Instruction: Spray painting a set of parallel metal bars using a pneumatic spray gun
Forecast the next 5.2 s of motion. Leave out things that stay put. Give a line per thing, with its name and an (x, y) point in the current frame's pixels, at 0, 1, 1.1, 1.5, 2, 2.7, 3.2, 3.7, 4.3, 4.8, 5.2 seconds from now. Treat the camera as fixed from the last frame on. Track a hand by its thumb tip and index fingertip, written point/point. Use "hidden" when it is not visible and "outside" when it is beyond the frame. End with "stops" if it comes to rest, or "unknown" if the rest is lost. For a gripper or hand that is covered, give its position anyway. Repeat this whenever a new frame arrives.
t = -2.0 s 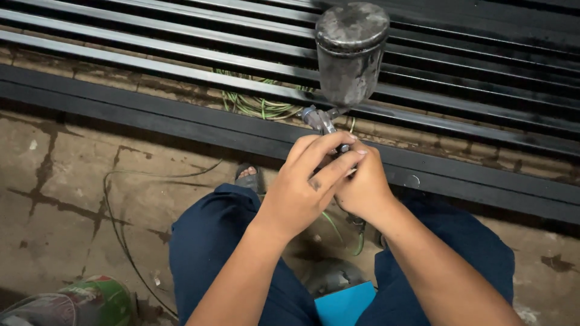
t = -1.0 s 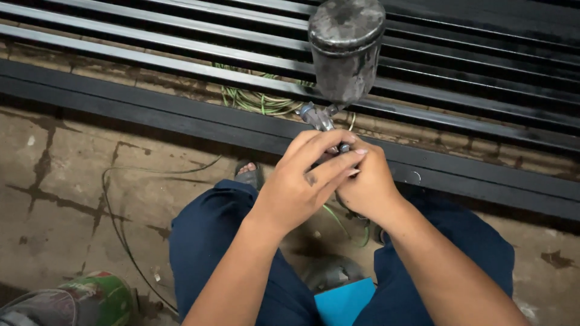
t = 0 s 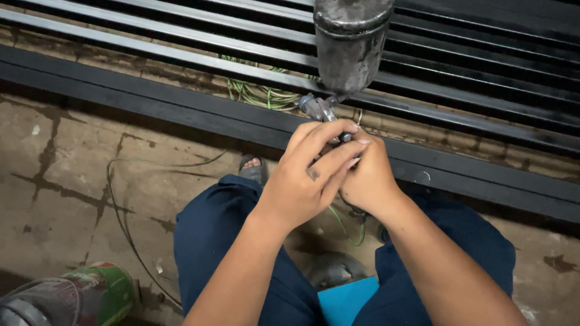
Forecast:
metal spray gun with paint cup: (335, 99) (340, 100) (337, 99) (331, 99) (339, 99) (343, 98) (348, 98) (342, 98) (398, 89) (432, 82) (434, 85)
left hand: (351, 157)/(364, 143) (351, 157)/(367, 138) (350, 156)/(364, 138) (346, 154)/(361, 139) (348, 156)/(364, 141) (353, 158)/(367, 140) (357, 159)/(370, 142) (350, 155)/(367, 136) (366, 164)/(377, 167) (377, 168)/(381, 161) (375, 165)/(381, 161)
right hand: (331, 151)/(327, 143) (326, 148)/(322, 140) (324, 146)/(321, 139) (323, 144)/(321, 138) (325, 150)/(324, 145) (333, 146)/(333, 143) (337, 148)/(336, 139) (338, 137)/(340, 138) (376, 105)/(361, 101) (401, 103)/(382, 93) (414, 104)/(405, 100)

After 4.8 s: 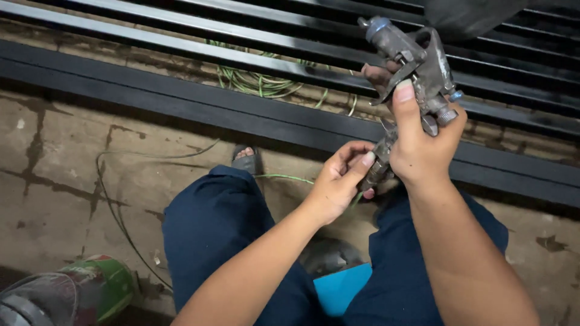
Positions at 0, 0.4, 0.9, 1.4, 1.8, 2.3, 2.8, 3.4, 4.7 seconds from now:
metal spray gun with paint cup: (426, 65) (428, 69) (410, 72) (397, 77) (392, 79) (361, 91) (336, 91) (348, 92) (343, 93)
left hand: (370, 157)/(374, 149) (367, 155)/(374, 150) (357, 152)/(372, 152) (353, 153)/(369, 166) (356, 159)/(367, 159) (351, 180)/(373, 171) (335, 175)/(359, 162) (348, 181)/(366, 194) (347, 138)/(365, 124)
right hand: (391, 89)/(372, 79) (406, 90)/(397, 86) (387, 95)/(371, 77) (373, 97)/(359, 87) (369, 98)/(356, 88) (342, 111)/(347, 119) (320, 113)/(318, 117) (332, 114)/(331, 104) (348, 148)/(350, 155)

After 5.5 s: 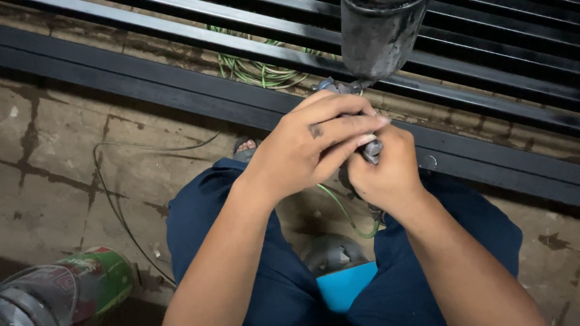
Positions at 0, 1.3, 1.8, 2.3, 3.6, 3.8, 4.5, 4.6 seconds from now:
metal spray gun with paint cup: (357, 87) (331, 75) (319, 73) (318, 71) (314, 72) (315, 71) (318, 72) (320, 73)
left hand: (363, 135)/(385, 118) (356, 154)/(365, 106) (355, 149)/(356, 101) (349, 145)/(354, 101) (340, 147)/(346, 104) (344, 149)/(347, 106) (344, 148)/(352, 104) (346, 149)/(354, 106)
right hand: (356, 141)/(353, 145) (340, 124)/(341, 114) (325, 122)/(328, 113) (326, 116)/(327, 119) (323, 120)/(323, 118) (323, 119)/(324, 115) (324, 121)/(324, 115) (328, 122)/(328, 114)

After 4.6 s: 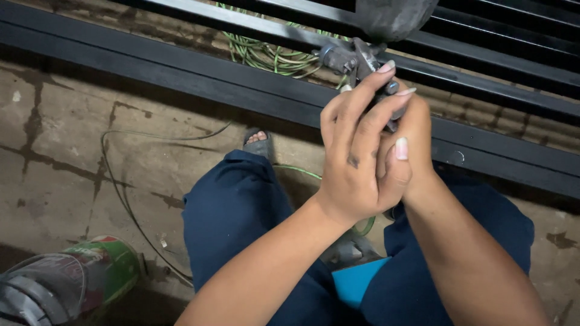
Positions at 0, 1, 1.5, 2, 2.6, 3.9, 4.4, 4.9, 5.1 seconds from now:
metal spray gun with paint cup: (365, 59) (433, 76) (566, 144) (542, 147) (436, 103) (376, 24) (385, 28) (414, 39) (429, 45)
green air hose: (304, 171) (304, 171) (304, 171) (353, 206) (332, 193) (317, 176) (321, 180) (328, 186) (332, 190)
left hand: (399, 141)/(407, 95) (457, 167)/(470, 120) (472, 250)/(465, 203) (430, 292)/(413, 274) (391, 281)/(371, 256) (387, 234)/(383, 207) (391, 238)/(402, 196) (398, 249)/(402, 207) (401, 254)/(395, 217)
right hand: (364, 113)/(363, 105) (407, 129)/(408, 115) (515, 161)/(528, 136) (493, 157)/(494, 166) (402, 123)/(405, 139) (354, 28)/(352, 59) (363, 35)/(364, 71) (393, 46)/(389, 80) (409, 52)/(403, 90)

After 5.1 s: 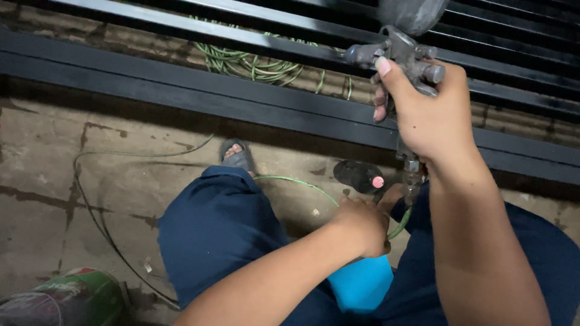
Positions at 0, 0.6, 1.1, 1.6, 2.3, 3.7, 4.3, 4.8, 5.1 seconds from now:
metal spray gun with paint cup: (401, 51) (411, 61) (368, 18) (350, 11) (395, 25) (351, 70) (342, 92) (346, 95) (379, 88)
green air hose: (322, 192) (325, 195) (311, 182) (307, 179) (318, 188) (306, 186) stops
left hand: (392, 247)/(382, 213) (393, 252)/(377, 241) (375, 221)/(374, 204) (382, 209)/(371, 187) (387, 226)/(392, 194) (320, 75)/(310, 48) (358, 87)/(322, 34) (362, 94)/(327, 38) (356, 93)/(344, 61)
right hand: (384, 58)/(382, 91) (393, 69)/(391, 100) (347, 21)/(340, 39) (327, 6)/(332, 7) (377, 28)/(375, 51) (341, 101)/(347, 115) (331, 158)/(321, 150) (328, 160)/(321, 148) (363, 131)/(362, 118)

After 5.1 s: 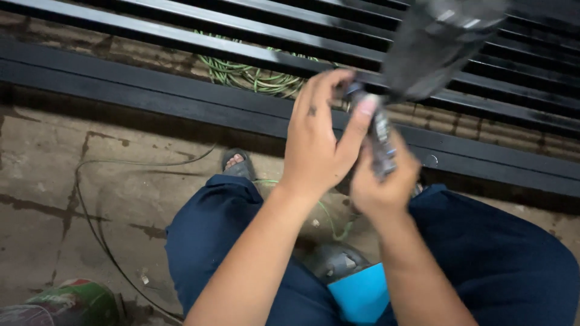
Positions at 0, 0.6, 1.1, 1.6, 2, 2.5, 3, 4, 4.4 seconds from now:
metal spray gun with paint cup: (384, 101) (365, 71) (325, 60) (325, 59) (355, 70) (375, 68) (338, 56) (334, 55) (366, 67)
green air hose: (326, 213) (350, 226) (268, 179) (267, 178) (342, 224) (352, 226) (340, 218) (337, 221) (347, 232)
left hand: (365, 105)/(353, 76) (340, 206)/(333, 197) (331, 204)/(330, 187) (328, 198)/(328, 175) (336, 203)/(338, 177) (338, 206)/(338, 191) (333, 199)/(335, 176) (335, 197)/(339, 185) (345, 203)/(345, 188)
right hand: (368, 141)/(367, 129) (353, 89)/(346, 111) (315, 79)/(311, 105) (316, 78)/(313, 101) (346, 87)/(339, 106) (364, 84)/(356, 106) (330, 74)/(325, 95) (319, 69)/(321, 86) (349, 81)/(349, 99)

